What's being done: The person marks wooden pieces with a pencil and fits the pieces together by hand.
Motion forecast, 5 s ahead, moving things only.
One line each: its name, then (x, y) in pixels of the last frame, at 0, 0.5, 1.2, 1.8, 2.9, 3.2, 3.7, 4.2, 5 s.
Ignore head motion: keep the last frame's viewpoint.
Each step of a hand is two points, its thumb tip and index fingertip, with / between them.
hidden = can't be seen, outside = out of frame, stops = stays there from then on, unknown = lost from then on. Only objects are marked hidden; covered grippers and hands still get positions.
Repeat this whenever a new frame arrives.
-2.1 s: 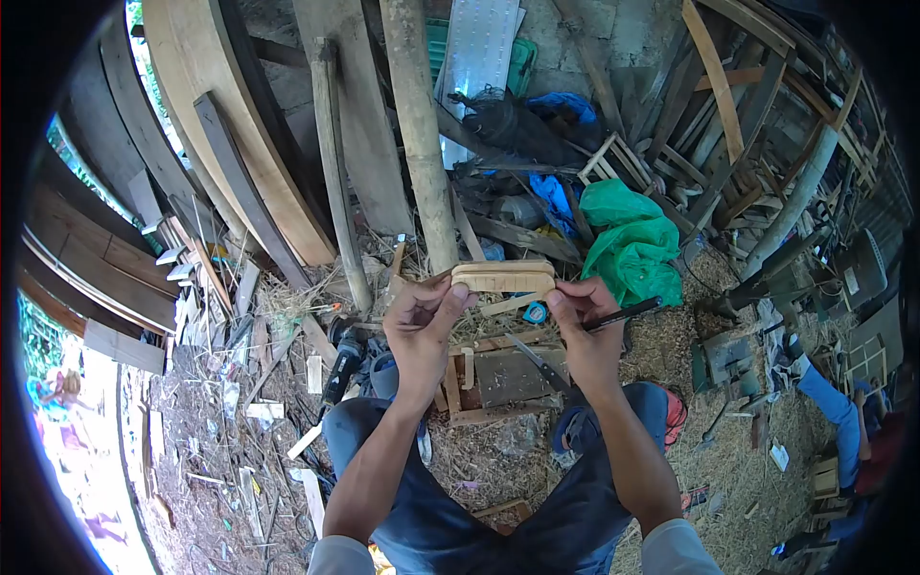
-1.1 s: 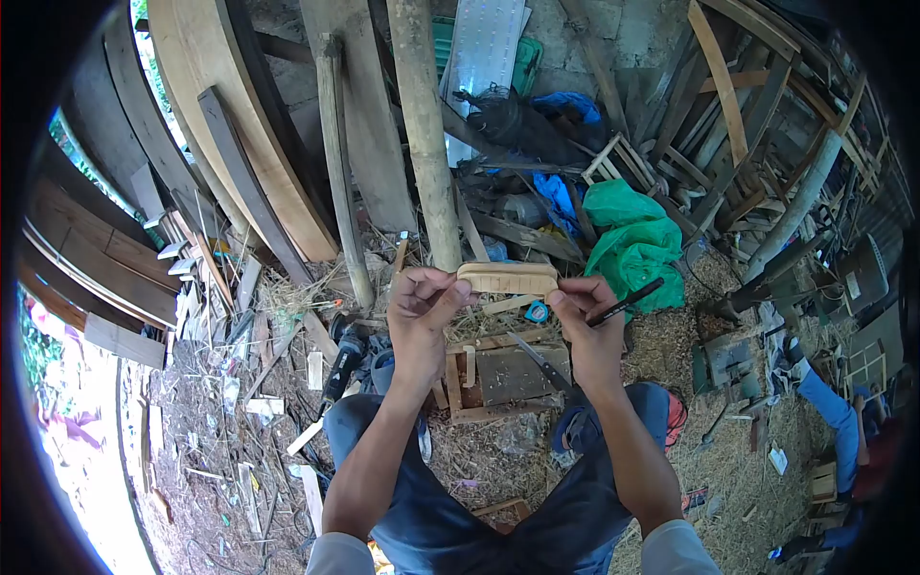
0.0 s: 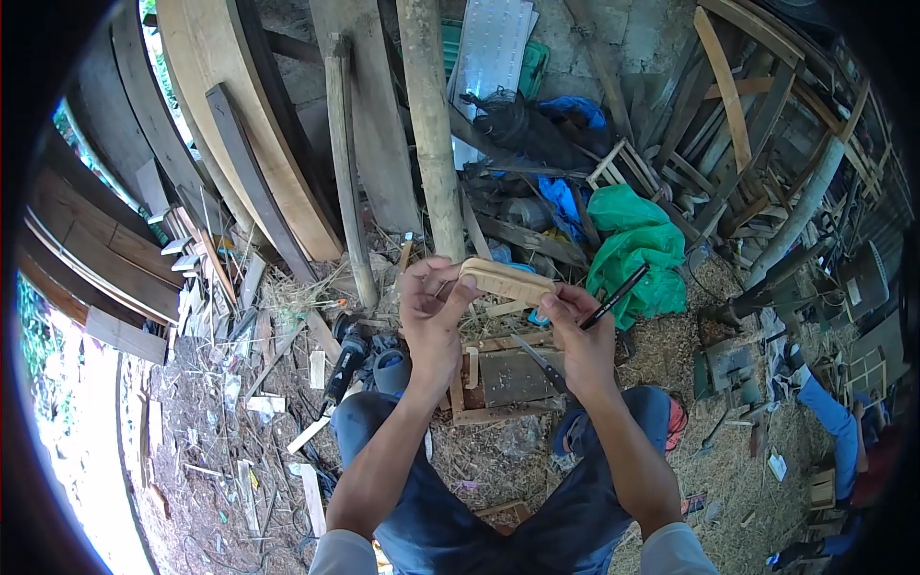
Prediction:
stack of small light wooden pieces: (507, 280) (516, 278) (482, 278) (476, 280) (474, 283) (472, 283) (473, 283) (476, 285) (480, 287)
black pencil: (615, 296) (623, 294) (590, 307) (595, 335) (598, 341) stops
left hand: (466, 280)/(445, 258) (472, 283)/(465, 268) (490, 287)/(494, 277) (488, 291)/(490, 278) (488, 296)/(483, 280) (490, 299)/(484, 279) (489, 299)/(484, 281) (491, 297)/(488, 280) (494, 301)/(492, 285)
right hand: (548, 296)/(548, 288) (554, 296)/(553, 291) (559, 289)/(542, 292) (551, 309)/(555, 287) (536, 318)/(541, 306) stops

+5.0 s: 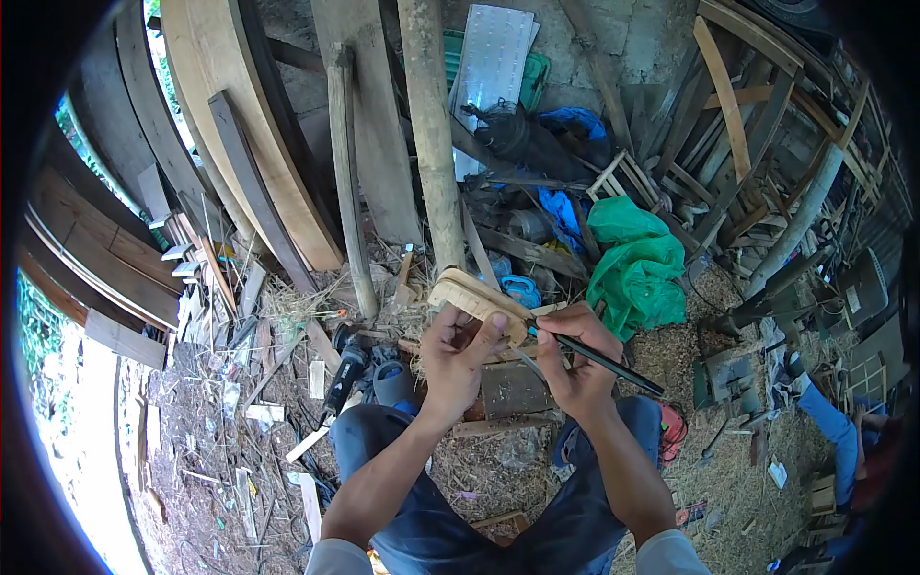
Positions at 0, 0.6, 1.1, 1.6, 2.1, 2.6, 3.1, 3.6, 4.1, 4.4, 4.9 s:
black pencil: (598, 359) (591, 356) (590, 355) (592, 356) (595, 357) (581, 366) (550, 377) (548, 381) (572, 375) stops
left hand: (496, 317)/(493, 301) (500, 319)/(496, 304) (499, 319)/(495, 302) (500, 319)/(497, 302) (497, 317)/(502, 304) (485, 309)/(489, 294) (485, 315)/(484, 296) (476, 317)/(485, 301) (465, 310)/(473, 293) (468, 314)/(474, 295) (474, 315)/(476, 295)
right hand: (542, 334)/(546, 324) (535, 332)/(540, 321) (535, 332)/(540, 320) (538, 331)/(542, 320) (541, 334)/(545, 322) (531, 335)/(533, 321) (514, 339)/(530, 314) (516, 338)/(527, 321) (524, 335)/(536, 313) stops

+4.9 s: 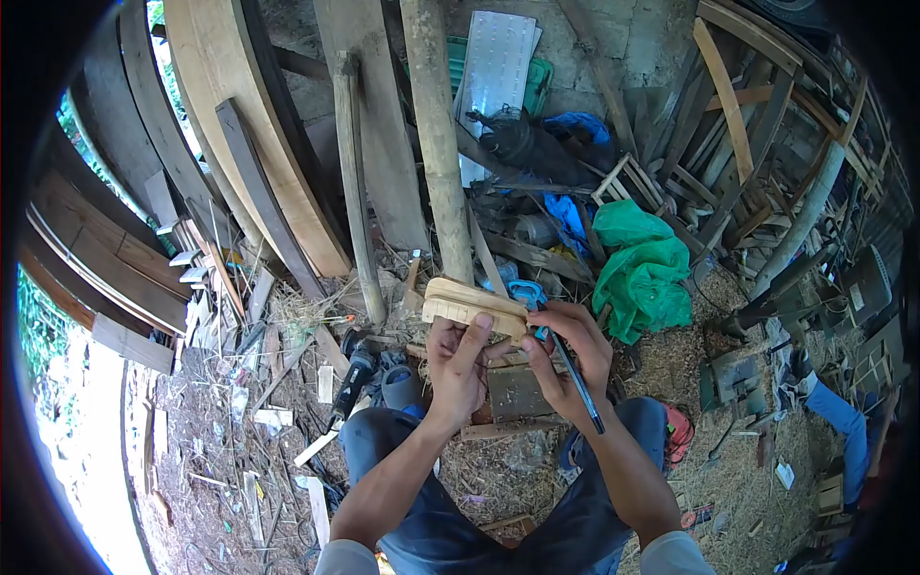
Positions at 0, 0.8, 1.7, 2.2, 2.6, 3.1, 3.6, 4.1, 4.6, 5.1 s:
stack of small light wooden pieces: (474, 306) (478, 305) (478, 305) (478, 306) (478, 308) (478, 309) (478, 310) (479, 309) (477, 308) (501, 323)
black pencil: (576, 378) (567, 370) (561, 369) (561, 371) (562, 372) (565, 373) (563, 371) (564, 373) (571, 373) (617, 363)
left hand: (481, 318)/(483, 299) (476, 313)/(490, 303) (481, 319)/(484, 298) (485, 319)/(487, 295) (484, 319)/(487, 298) (482, 319)/(488, 303) (479, 319)/(486, 303) (481, 319)/(489, 305) (480, 319)/(485, 306) (510, 329)/(513, 318)
right hand: (528, 343)/(537, 317) (508, 362)/(532, 308) (513, 354)/(531, 320) (512, 352)/(534, 320) (514, 349)/(534, 318) (514, 349)/(536, 317) (513, 353)/(536, 321) (513, 349)/(536, 322) (532, 340)/(544, 315) (552, 338)/(560, 329)

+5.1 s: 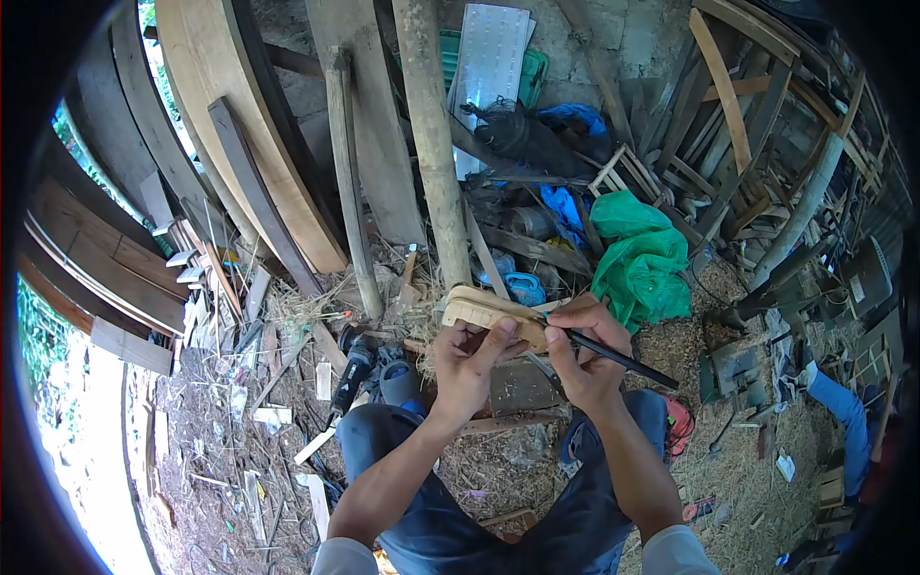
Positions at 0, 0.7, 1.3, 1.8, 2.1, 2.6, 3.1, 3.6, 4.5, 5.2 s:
stack of small light wooden pieces: (496, 316) (520, 328) (511, 318) (491, 305) (486, 305) (488, 305) (492, 308) stops
black pencil: (615, 356) (577, 373) (598, 367) (589, 362) (579, 362) (581, 362) (595, 351) (604, 354) stops
left hand: (505, 322)/(508, 311) (530, 355)/(532, 328) (532, 347)/(530, 328) (495, 313)/(500, 300) (489, 312)/(495, 299) (490, 313)/(496, 301) (498, 317)/(503, 308) (505, 320)/(506, 309) stops
right hand: (548, 331)/(556, 322) (523, 346)/(536, 301) (541, 336)/(549, 294) (530, 347)/(540, 300) (522, 356)/(531, 302) (527, 352)/(532, 302) (560, 330)/(564, 311) (550, 334)/(558, 328) stops

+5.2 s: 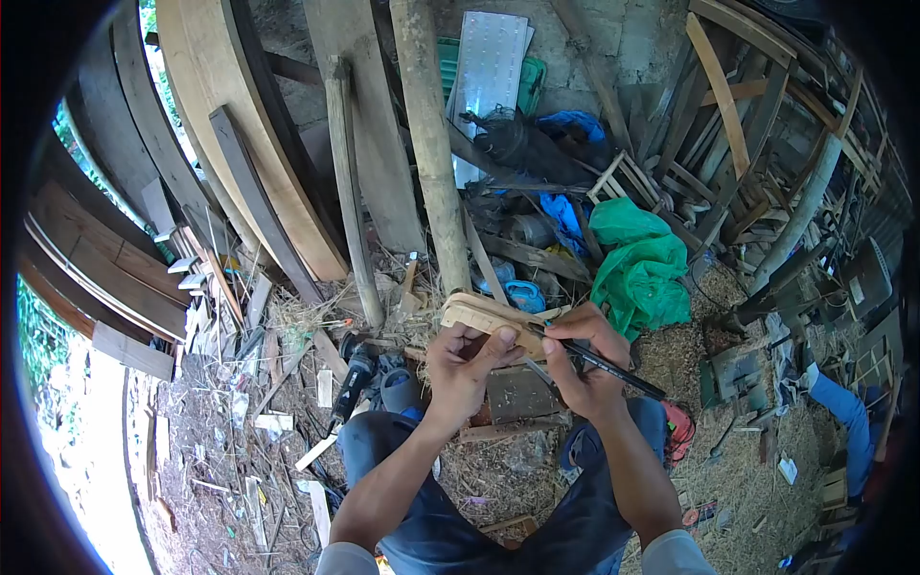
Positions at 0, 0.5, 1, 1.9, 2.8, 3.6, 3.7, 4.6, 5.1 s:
right hand: (547, 342)/(555, 335) (546, 345)/(553, 338) (542, 345)/(549, 338) (550, 345)/(557, 333) (534, 337)/(542, 312) (541, 348)/(546, 338) stops

